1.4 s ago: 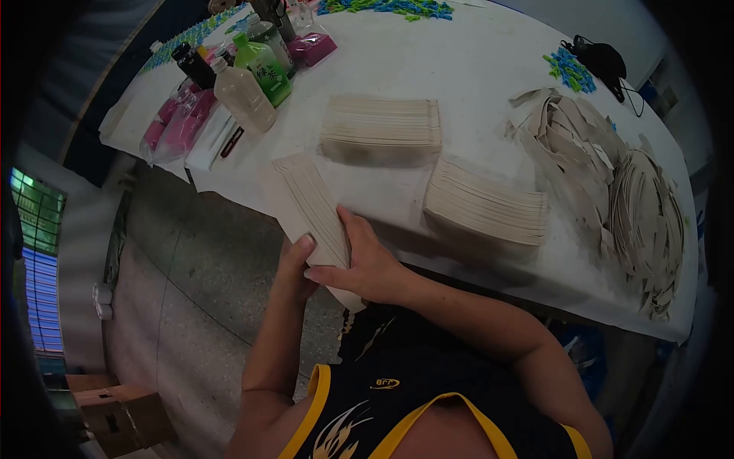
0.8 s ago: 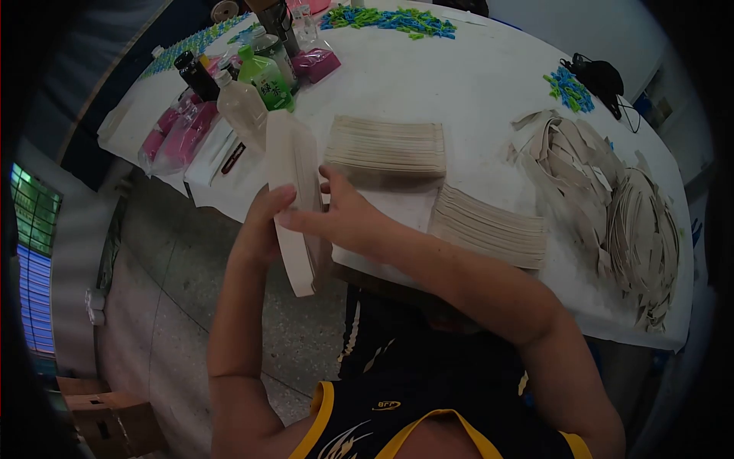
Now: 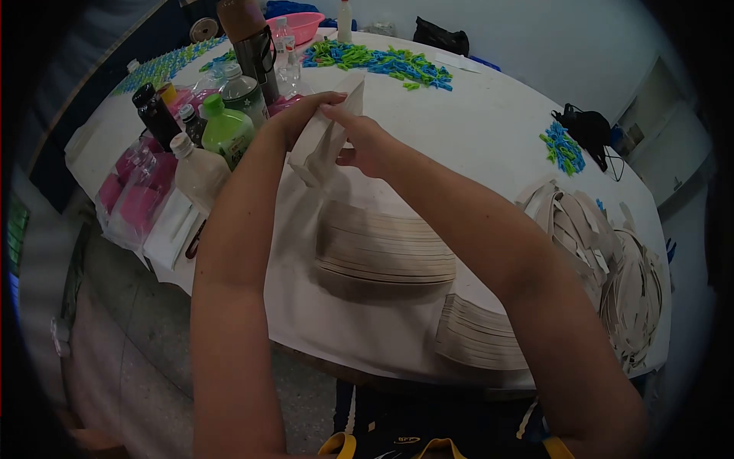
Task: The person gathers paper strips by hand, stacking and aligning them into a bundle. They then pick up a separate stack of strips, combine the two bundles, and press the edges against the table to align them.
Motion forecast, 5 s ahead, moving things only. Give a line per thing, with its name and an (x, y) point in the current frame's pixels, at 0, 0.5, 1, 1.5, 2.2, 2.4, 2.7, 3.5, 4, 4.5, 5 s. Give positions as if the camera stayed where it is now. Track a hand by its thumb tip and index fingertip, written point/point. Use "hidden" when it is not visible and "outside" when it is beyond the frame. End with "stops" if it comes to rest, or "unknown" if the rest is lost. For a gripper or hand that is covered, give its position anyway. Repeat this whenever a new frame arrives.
stack of beige paper strips: (327, 134) (329, 144) (329, 143) (330, 138) (343, 131) (334, 140) stops
stack of beige paper strips: (383, 251) (383, 251) (383, 251) (383, 251) (383, 251) (383, 251) (383, 251) (380, 251) (377, 272) (357, 365) (329, 394)
left hand: (342, 92)/(349, 115) (344, 104)/(348, 128) (340, 105)/(345, 131) (342, 109)/(348, 129) (343, 114)/(347, 134) (342, 111)/(348, 131) (332, 100)/(331, 113) (354, 290)/(351, 203) (345, 318)/(333, 238) (245, 320)/(286, 326) (215, 365)/(257, 346)
right hand: (322, 107)/(326, 115) (326, 111)/(328, 126) (329, 111)/(331, 133) (333, 120)/(323, 134) (320, 128)/(313, 147) (347, 152)/(352, 153) (398, 284)/(390, 207) (413, 287)/(404, 213) (424, 314)/(396, 234) (417, 344)/(389, 341) (378, 401)/(356, 373)

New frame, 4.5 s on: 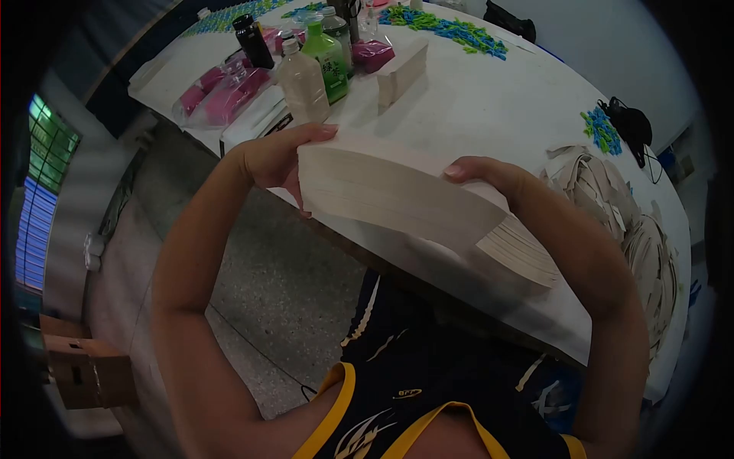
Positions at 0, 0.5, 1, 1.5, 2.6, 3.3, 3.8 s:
stack of beige paper strips: (396, 195) (366, 221) (332, 254) (340, 280) (320, 263) (247, 224) (367, 211)
left hand: (327, 126)/(348, 162) (293, 152)/(318, 178) (281, 199)/(310, 201) (281, 288)/(336, 214) (278, 227)/(264, 206) (273, 242)/(240, 202) (360, 157)/(351, 118)
right hand: (444, 172)/(423, 191) (407, 211)/(391, 221) (350, 273)/(348, 264) (335, 275)/(335, 276) (357, 254)/(342, 276) (358, 269)/(353, 254) (373, 253)/(377, 182)

